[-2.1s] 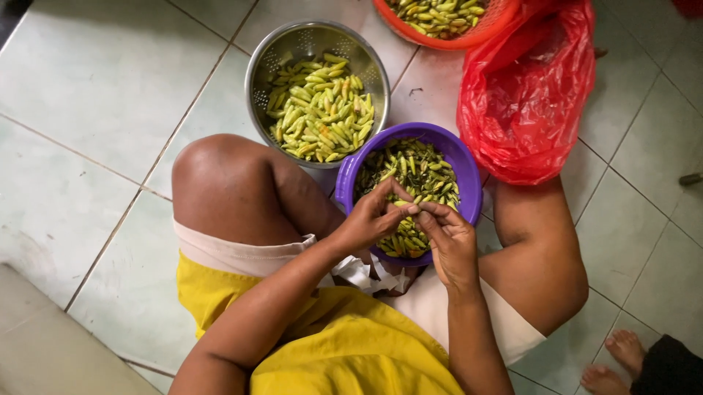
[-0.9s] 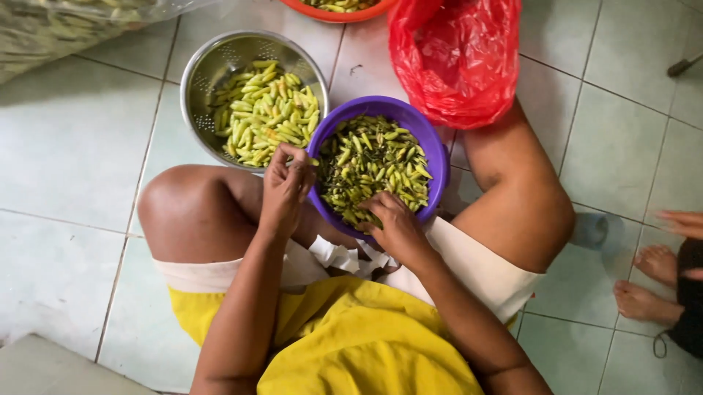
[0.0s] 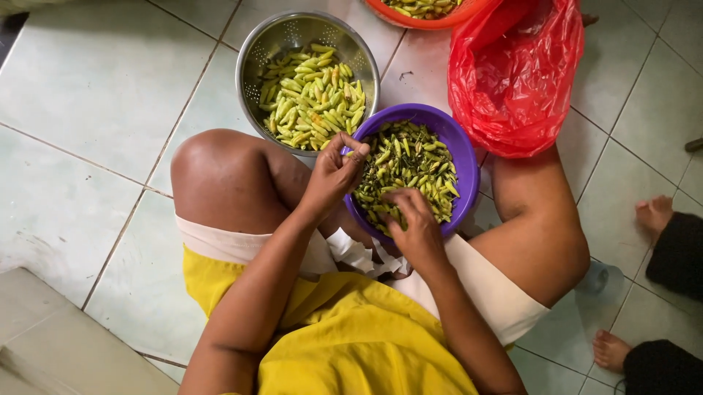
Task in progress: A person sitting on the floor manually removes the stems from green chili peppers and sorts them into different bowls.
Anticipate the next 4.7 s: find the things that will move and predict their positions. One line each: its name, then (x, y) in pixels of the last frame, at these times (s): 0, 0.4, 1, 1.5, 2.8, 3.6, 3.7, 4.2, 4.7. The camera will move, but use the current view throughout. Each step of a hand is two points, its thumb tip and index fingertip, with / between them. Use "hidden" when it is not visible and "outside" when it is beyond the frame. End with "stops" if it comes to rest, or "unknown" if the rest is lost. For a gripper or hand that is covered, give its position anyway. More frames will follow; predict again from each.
small green chili pepper: (354, 155) (361, 154) (343, 191) (347, 193) hidden hidden hidden hidden hidden
small pale green chili pepper: hidden hidden hidden hidden (381, 209) (392, 185) (393, 184) (371, 174) hidden
left hand: (364, 149)/(363, 152) (361, 147)/(362, 152) (338, 180)/(337, 187) (346, 184)/(347, 186) (375, 207)/(376, 216) (387, 189)/(389, 177) (390, 184)/(391, 177) (381, 168)/(383, 175) (361, 159)/(365, 170)
right hand: (385, 215)/(384, 200) (402, 218)/(400, 213) (420, 223)/(420, 215) (411, 234)/(412, 223) (388, 213)/(386, 208) (400, 187)/(398, 183) (396, 188)/(393, 185) (404, 178)/(397, 179) (395, 210)/(396, 197)

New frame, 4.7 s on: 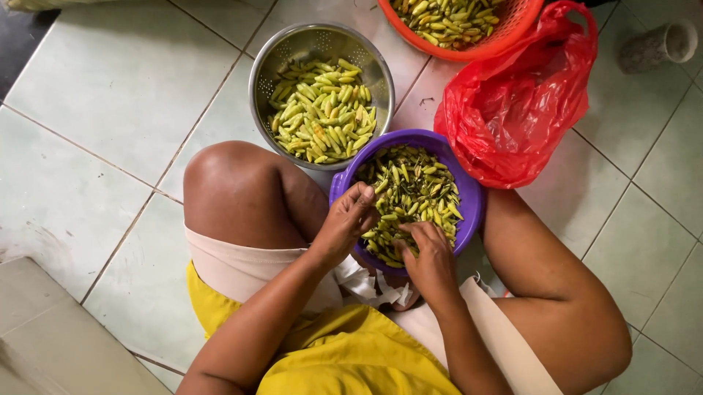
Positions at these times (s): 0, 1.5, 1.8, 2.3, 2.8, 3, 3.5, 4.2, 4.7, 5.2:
small green chili pepper: hidden hidden hidden (429, 231) (390, 204) (382, 198) hidden hidden hidden hidden
small green chili pepper: hidden hidden hidden hidden hidden hidden hidden hidden (399, 211) (386, 197)
left hand: (370, 190)/(373, 201) (290, 153)/(299, 155) (308, 158)/(316, 158) (357, 177)/(362, 174) (397, 210)/(398, 209) (391, 200)/(392, 208) (319, 151)/(350, 161) (358, 173)/(368, 169) (400, 212)/(402, 209) (385, 194)/(389, 198)
right hand: (397, 241)/(400, 227) (419, 228)/(409, 215) (417, 230)/(412, 223) (413, 233)/(413, 226) (392, 213)/(394, 213) (392, 221)/(389, 221) (393, 230)/(395, 220) (396, 229)/(396, 224) (396, 218)/(394, 214) (408, 222)/(407, 221)

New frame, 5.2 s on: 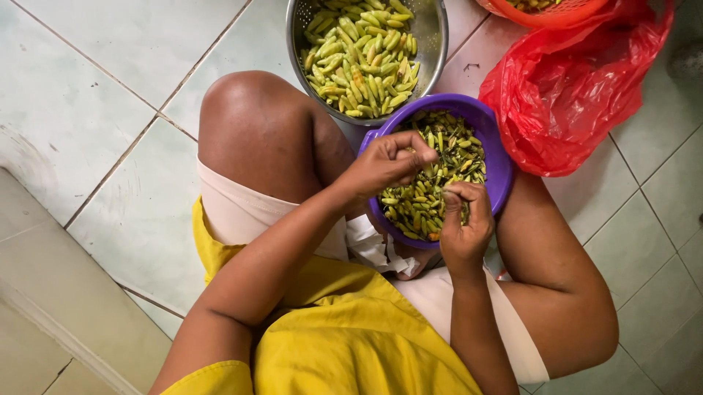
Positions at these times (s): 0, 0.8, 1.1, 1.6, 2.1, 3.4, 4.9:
slender pale green chili pepper: hidden (425, 195) (438, 185) (439, 195) (449, 193) hidden hidden
left hand: (430, 156)/(431, 161) (381, 101)/(358, 53) (441, 189)/(451, 173) (441, 192)/(442, 191) (443, 189)/(450, 189) (391, 95)/(401, 78) (413, 119)/(428, 119)
right hand: (447, 190)/(445, 189) (430, 199)/(430, 189) (445, 197)/(441, 185) (439, 204)/(434, 206) (443, 205)/(447, 205) (406, 212)/(401, 205) (440, 188)/(434, 171)

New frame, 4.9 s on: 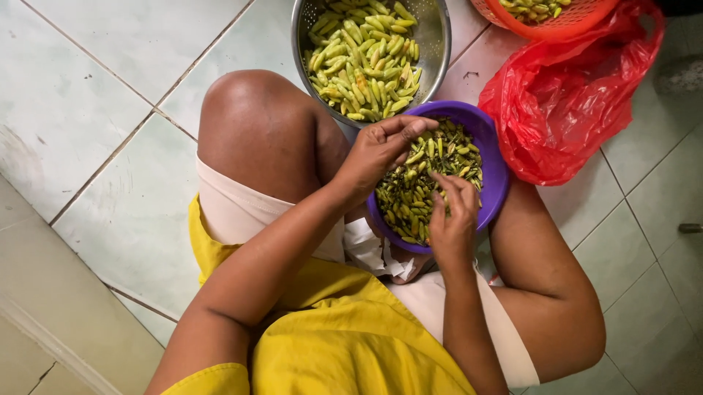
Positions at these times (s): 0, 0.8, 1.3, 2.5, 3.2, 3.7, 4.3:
curved pale green chili pepper: hidden hidden (444, 204) (445, 167) hidden hidden hidden
long green chili pepper: hidden hidden hidden hidden hidden (415, 196) (447, 179)
left hand: (420, 125)/(434, 125) (408, 116)/(419, 115) (398, 108)/(413, 107) (448, 176)/(452, 168) (415, 121)/(418, 117) (385, 94)/(370, 52) (451, 195)/(455, 196)
right hand: (441, 194)/(435, 176) (390, 198)/(398, 190) (437, 215)/(448, 194) (462, 172)/(463, 170) (405, 224)/(411, 211) (419, 217)/(422, 204) (432, 199)/(433, 201)

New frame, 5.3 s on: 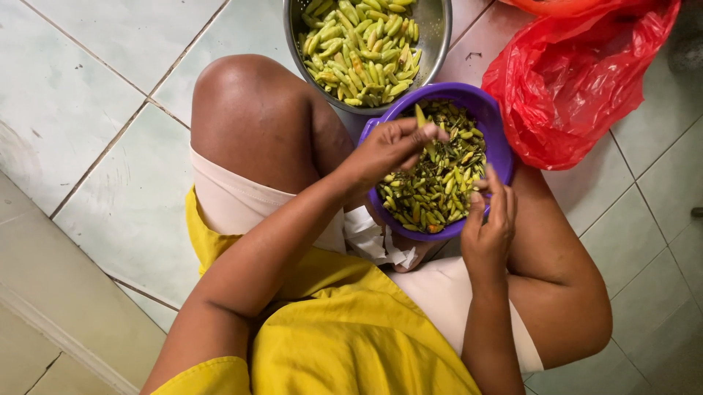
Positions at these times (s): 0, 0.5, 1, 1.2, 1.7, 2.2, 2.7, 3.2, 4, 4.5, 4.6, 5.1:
long green chili pepper: (420, 116) (401, 97) (382, 77) stops
yellow-green chili pepper: hidden hidden (454, 192) (453, 192) (457, 205) (456, 208) (455, 208) (468, 210) hidden hidden hidden hidden
plump yellowish chili pepper: hidden hidden hidden hidden hidden hidden hidden hidden hidden hidden (438, 196) (456, 191)
left hand: (434, 130)/(445, 145) (390, 87)/(390, 56) (446, 170)/(466, 147) (451, 196)/(469, 189) (457, 198)/(464, 198) (463, 202)/(470, 198) (464, 203)/(467, 201) (469, 202)/(466, 207) (407, 57)/(371, 9) (423, 94)/(435, 90) (426, 110)/(437, 107) (454, 196)/(465, 188)
right hand: (478, 192)/(486, 167) (411, 218)/(420, 206) (461, 201)/(458, 190) (460, 202)/(453, 193) (450, 222)/(462, 216) (448, 225)/(460, 220) (447, 223)/(457, 223) (446, 229)/(454, 226) (465, 208)/(480, 184) (433, 205)/(445, 178) (438, 207)/(444, 183) (457, 204)/(456, 194)

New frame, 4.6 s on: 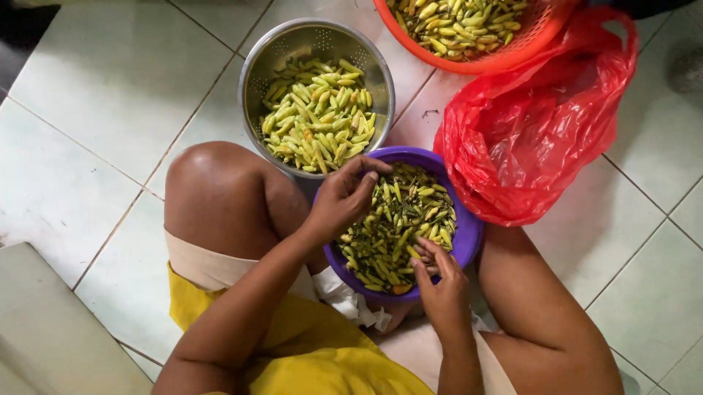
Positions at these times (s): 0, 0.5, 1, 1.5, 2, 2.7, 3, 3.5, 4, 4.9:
plump yellowish chili pepper: (414, 253) (418, 252) (403, 268) (397, 250) (410, 257) (483, 202) hidden hidden hidden hidden
left hand: (375, 177)/(387, 172) (405, 261)/(420, 251) (397, 268)/(402, 261) (387, 253)/(389, 252) (395, 250)/(407, 250) (380, 226)/(397, 224) (377, 221)/(386, 196) (376, 220)/(385, 196) (399, 241)/(405, 236) (361, 189)/(375, 196)
right hand: (415, 265)/(420, 239) (427, 263)/(428, 252) (406, 280)/(409, 273) (414, 274)/(416, 256) (407, 269)/(409, 242) (482, 215)/(482, 192) (458, 202)/(462, 188) (436, 196)/(441, 188) (399, 242)/(395, 237) (455, 184)/(448, 174)

